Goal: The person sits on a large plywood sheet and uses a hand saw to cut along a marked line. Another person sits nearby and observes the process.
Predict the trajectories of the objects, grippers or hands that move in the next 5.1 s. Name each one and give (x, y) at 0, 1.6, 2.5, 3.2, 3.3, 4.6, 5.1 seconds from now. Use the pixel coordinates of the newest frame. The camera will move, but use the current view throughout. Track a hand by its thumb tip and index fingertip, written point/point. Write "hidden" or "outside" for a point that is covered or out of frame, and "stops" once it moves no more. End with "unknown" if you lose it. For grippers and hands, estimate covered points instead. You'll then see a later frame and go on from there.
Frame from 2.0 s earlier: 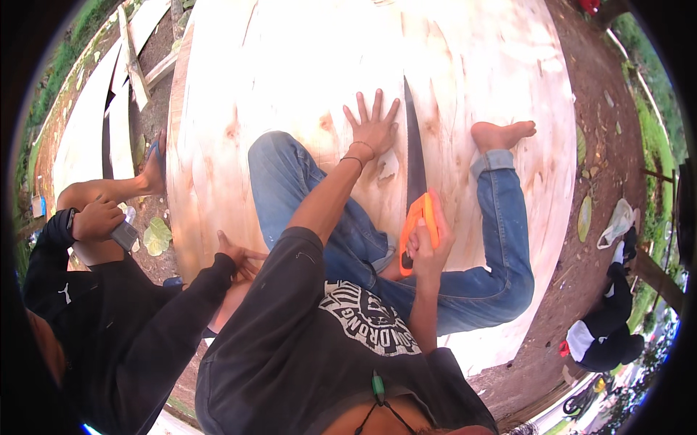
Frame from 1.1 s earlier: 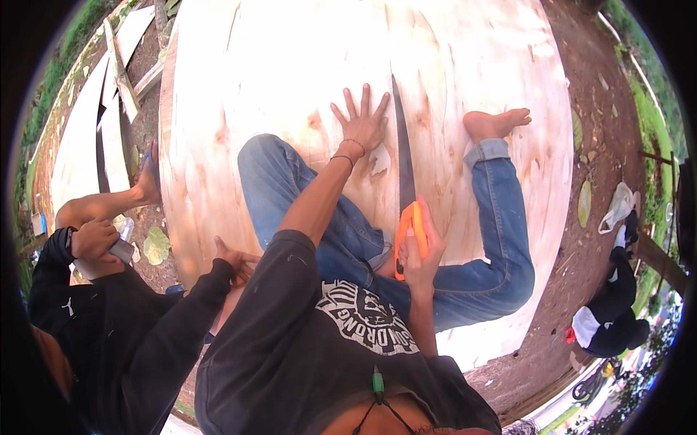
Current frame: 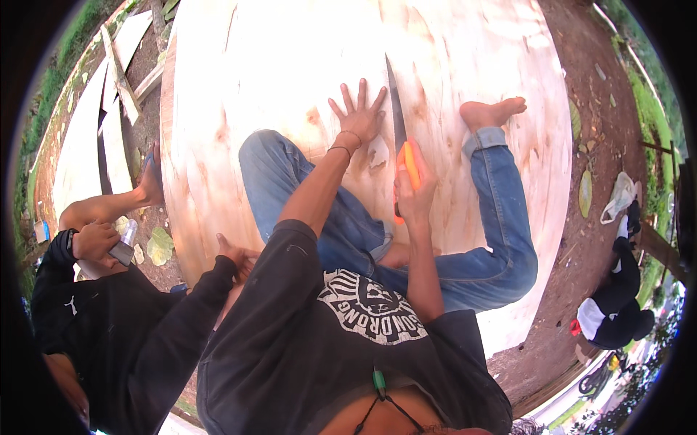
hand saw with orange handle: (401, 139) (405, 184) (401, 162) (402, 172) (407, 176) (409, 189) (408, 184)
left hand: (382, 113)/(383, 89) (381, 118)/(381, 94) (381, 117)/(381, 92) (384, 135)/(386, 109) (382, 136)/(383, 111) unknown
right hand: (402, 166)/(409, 139) (407, 213)/(415, 186) (407, 224)/(414, 193) (403, 220)/(421, 186) (405, 221)/(423, 187) (416, 228)/(426, 200) (413, 224)/(426, 194)

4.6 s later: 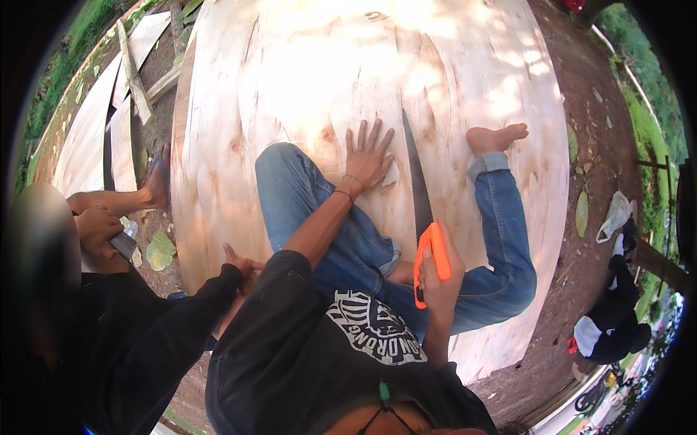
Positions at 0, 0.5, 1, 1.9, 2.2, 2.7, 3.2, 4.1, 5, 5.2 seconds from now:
hand saw with orange handle: (423, 209) (422, 203) (424, 194) (428, 214) (431, 209) (433, 201) (431, 206) (426, 201) (423, 196) (426, 214)
right hand: (428, 246)/(438, 219) (425, 242)/(438, 213) (434, 234)/(442, 206) (432, 258)/(442, 230) (429, 260)/(448, 222) (431, 249)/(444, 214) (432, 250)/(443, 215) (426, 246)/(439, 209) (423, 248)/(432, 214) (424, 261)/(435, 227)

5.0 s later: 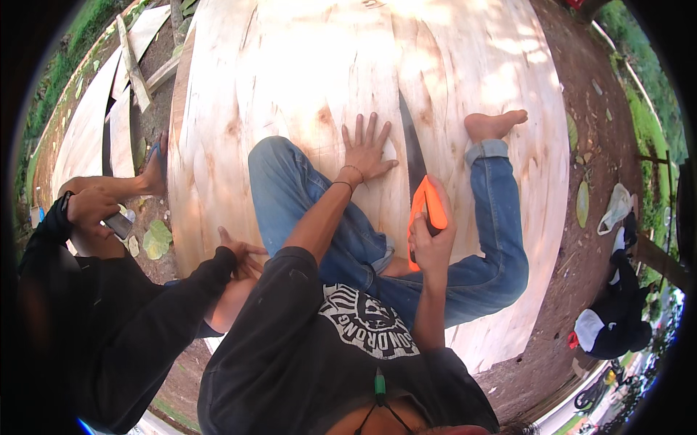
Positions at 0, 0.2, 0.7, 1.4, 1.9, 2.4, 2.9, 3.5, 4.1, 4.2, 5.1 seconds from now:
hand saw with orange handle: (417, 174) (420, 191) (417, 181) (419, 187) (420, 194) (423, 192) (419, 182) (418, 189) (417, 198) (415, 191) (417, 197)
right hand: (419, 227)/(427, 192) (420, 239)/(430, 204) (415, 232)/(424, 196) (417, 235)/(428, 201) (418, 241)/(428, 207) (430, 240)/(443, 206) (424, 228)/(439, 193) (418, 242)/(431, 208) (416, 246)/(429, 211) (413, 237)/(426, 202) (417, 245)/(430, 210)

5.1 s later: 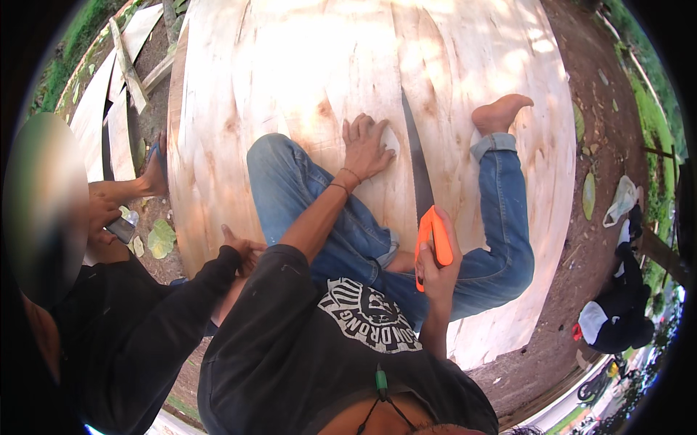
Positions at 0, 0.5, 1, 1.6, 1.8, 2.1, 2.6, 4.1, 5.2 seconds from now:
hand saw with orange handle: (424, 192) (423, 192) (416, 171) (420, 179) (419, 192) (424, 196) (424, 194) (425, 199) (418, 145)
right hand: (424, 241)/(436, 206) (424, 240)/(436, 207) (421, 215)/(436, 183) (420, 222)/(432, 195) (421, 237)/(433, 211) (427, 243)/(436, 218) (435, 235)/(443, 209) (423, 241)/(434, 213) (432, 233)/(437, 219)

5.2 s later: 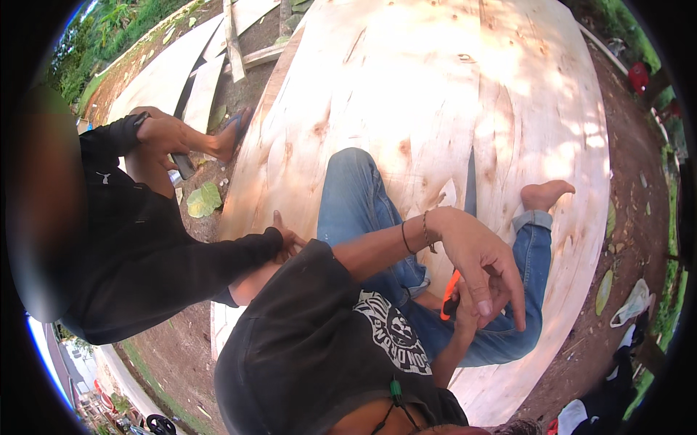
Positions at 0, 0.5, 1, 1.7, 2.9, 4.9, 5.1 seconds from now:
hand saw with orange handle: (470, 201) (465, 237) (464, 234) (463, 243) (466, 240) (456, 255) (463, 232)
left hand: (495, 303)/(523, 305) (419, 235)/(431, 183) (416, 233)/(429, 183) (434, 166)/(426, 150) (394, 161)/(379, 138) (406, 211)/(419, 154) unknown
right hand: (461, 281)/(468, 270) (457, 277)/(473, 254) (452, 270)/(469, 247) (450, 275)/(465, 255) (461, 270)/(478, 251) (448, 276)/(467, 256) (453, 259)/(471, 238)

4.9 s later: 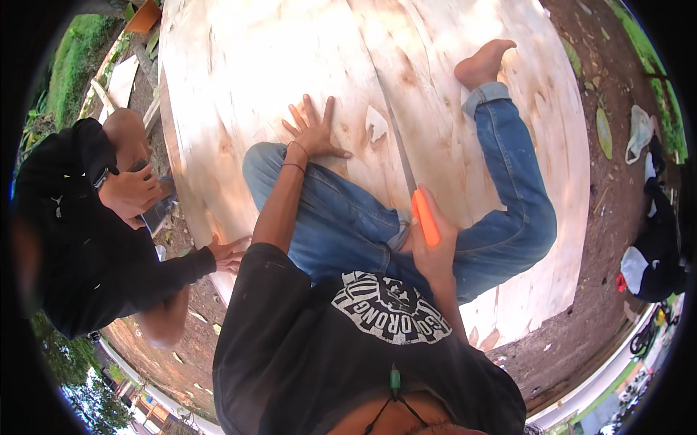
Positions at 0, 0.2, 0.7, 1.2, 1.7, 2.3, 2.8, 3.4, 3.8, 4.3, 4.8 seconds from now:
hand saw with orange handle: (412, 183) (407, 155) (406, 159) (408, 169) (411, 181) (400, 181) (413, 184) (411, 172) (408, 161) (425, 186) (414, 164)
right hand: (416, 209)/(424, 178) (413, 188)/(420, 156) (417, 202)/(423, 172) (416, 203)/(422, 172) (417, 209)/(424, 179) (406, 218)/(410, 186) (415, 222)/(422, 194) (418, 213)/(423, 179) (414, 197)/(421, 166) (436, 217)/(452, 177) (416, 178)/(440, 124)

